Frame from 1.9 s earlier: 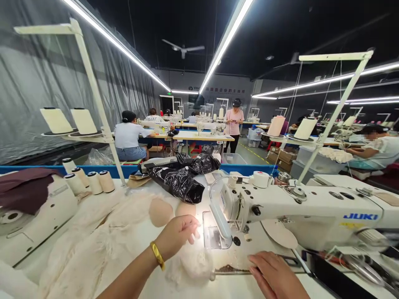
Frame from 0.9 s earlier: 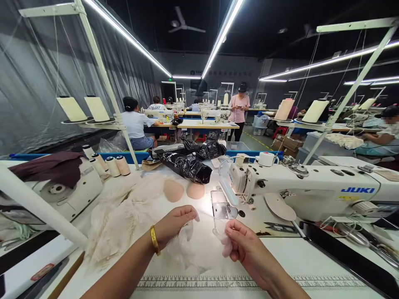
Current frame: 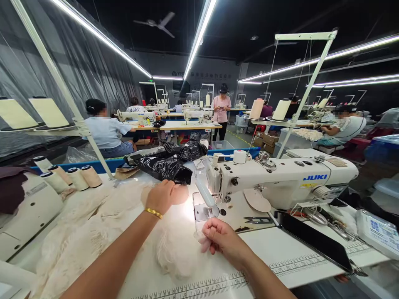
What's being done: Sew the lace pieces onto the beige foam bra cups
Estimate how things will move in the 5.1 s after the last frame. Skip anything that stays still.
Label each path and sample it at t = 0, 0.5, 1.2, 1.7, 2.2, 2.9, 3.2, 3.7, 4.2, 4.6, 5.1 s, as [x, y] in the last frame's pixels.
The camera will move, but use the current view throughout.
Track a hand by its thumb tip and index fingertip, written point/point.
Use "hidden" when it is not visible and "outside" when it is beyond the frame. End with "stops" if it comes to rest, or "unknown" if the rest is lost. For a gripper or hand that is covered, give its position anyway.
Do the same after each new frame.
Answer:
cream lace piece: [181, 249] [188, 268] [190, 216] [203, 221] [206, 223] [206, 219] [207, 220] [201, 206] [185, 234] [194, 264] [197, 259]
beige foam bra cup: [179, 194] [190, 244] [193, 216] [205, 218] [208, 221] [208, 222] [208, 222] [202, 207] [193, 235] [196, 263] [199, 260]
left hand: [175, 188]/[175, 191] [187, 240]/[184, 232] [180, 233]/[185, 234] [198, 221]/[198, 228] [206, 218]/[208, 223] [206, 213]/[208, 216] [206, 212]/[207, 215] [198, 200]/[203, 206] [187, 242]/[194, 244] [193, 261]/[198, 246] [189, 243]/[196, 240]
right hand: [204, 227]/[207, 233] [198, 237]/[203, 239] [208, 224]/[206, 234] [220, 222]/[210, 224] [221, 222]/[210, 223] [225, 220]/[212, 219] [224, 220]/[210, 218] [218, 219]/[211, 217] [196, 243]/[200, 227] [204, 253]/[201, 231] [206, 257]/[208, 231]

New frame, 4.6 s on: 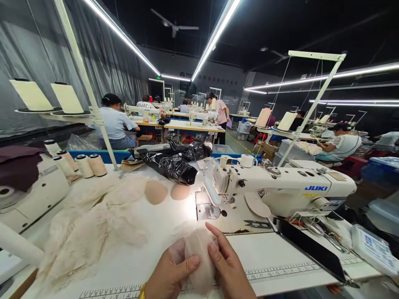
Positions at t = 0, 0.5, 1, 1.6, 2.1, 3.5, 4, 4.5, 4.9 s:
cream lace piece: [198, 256] [201, 253] [205, 247] [217, 249] [221, 244] hidden [215, 230] [215, 227] [209, 219]
beige foam bra cup: [201, 256] [203, 253] [207, 248] [214, 231] [217, 228] hidden [215, 228] [215, 226] [209, 219]
left hand: [200, 252]/[203, 240] [197, 236]/[201, 235] [201, 228]/[206, 226] [199, 240]/[200, 241] [201, 236]/[203, 236] unknown
right hand: [209, 247]/[205, 227] [210, 251]/[211, 228] [211, 255]/[215, 224] [221, 217]/[217, 225] [223, 218]/[215, 222] unknown

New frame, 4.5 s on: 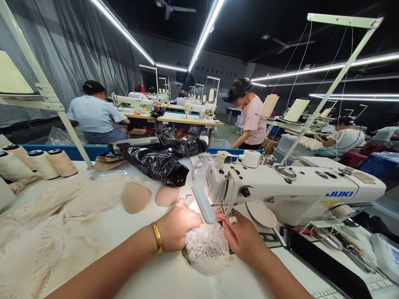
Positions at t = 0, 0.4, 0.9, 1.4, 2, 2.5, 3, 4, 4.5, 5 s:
cream lace piece: [207, 247] [201, 234] [208, 236] [205, 233] [206, 235] [206, 235] [201, 226] [192, 209] [190, 204] [190, 204]
beige foam bra cup: [207, 245] [201, 234] [210, 236] [206, 235] [208, 237] [207, 236] [201, 226] [192, 209] [192, 205] [192, 205]
cream lace piece: hidden hidden hidden hidden hidden hidden hidden hidden [82, 250] [87, 286]
right hand: [228, 224]/[217, 222] [212, 238]/[206, 235] [230, 233]/[229, 242] [217, 231]/[211, 229] [221, 224]/[217, 226] [221, 224]/[219, 228] [221, 227]/[218, 226] [215, 233]/[209, 235] [217, 238]/[209, 232] unknown

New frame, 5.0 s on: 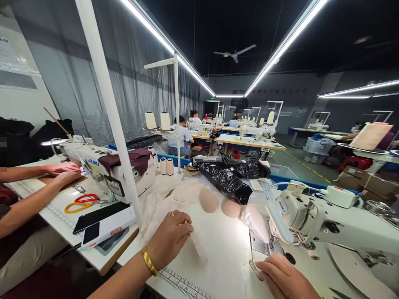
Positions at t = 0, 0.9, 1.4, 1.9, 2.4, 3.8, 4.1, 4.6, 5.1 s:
cream lace piece: [195, 237] [214, 277] [230, 267] [236, 264] [248, 273] [245, 236] [246, 238] [247, 239] [250, 238]
beige foam bra cup: [209, 200] [209, 200] [209, 200] [211, 198] [232, 235] [258, 249] [260, 252] [260, 253] [263, 253]
left hand: [185, 228]/[192, 234] [240, 252]/[227, 259] [231, 251]/[227, 254] [221, 196]/[219, 194] [242, 226]/[236, 225] [257, 249]/[254, 256] [261, 251]/[260, 257] [263, 251]/[266, 259] [265, 247]/[267, 254]

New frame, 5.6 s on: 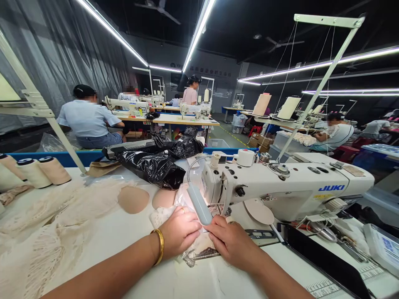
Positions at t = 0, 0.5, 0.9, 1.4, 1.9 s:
cream lace piece: [195, 237] [196, 238] [194, 233] [162, 279] outside
beige foam bra cup: [199, 234] [201, 236] [195, 233] [171, 284] outside
left hand: [198, 231]/[199, 234] [198, 226]/[198, 231] [185, 223]/[193, 222] [157, 285]/[168, 274] [157, 281]/[170, 273]
right hand: [213, 234]/[204, 233] [215, 233]/[206, 233] [211, 235]/[203, 236] outside/[182, 257] outside/[200, 260]

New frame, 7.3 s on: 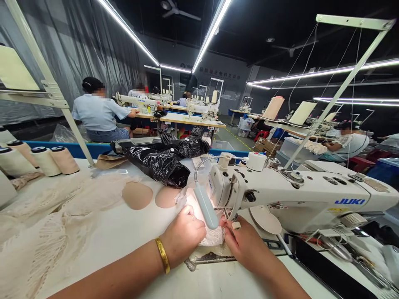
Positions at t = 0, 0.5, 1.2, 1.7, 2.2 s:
cream lace piece: [209, 228] [204, 228] [198, 224] stops
beige foam bra cup: [209, 231] [206, 229] [199, 226] stops
right hand: [229, 228]/[218, 230] [228, 231]/[217, 230] [220, 245]/[212, 250] [221, 243]/[213, 248] [221, 241]/[217, 250]

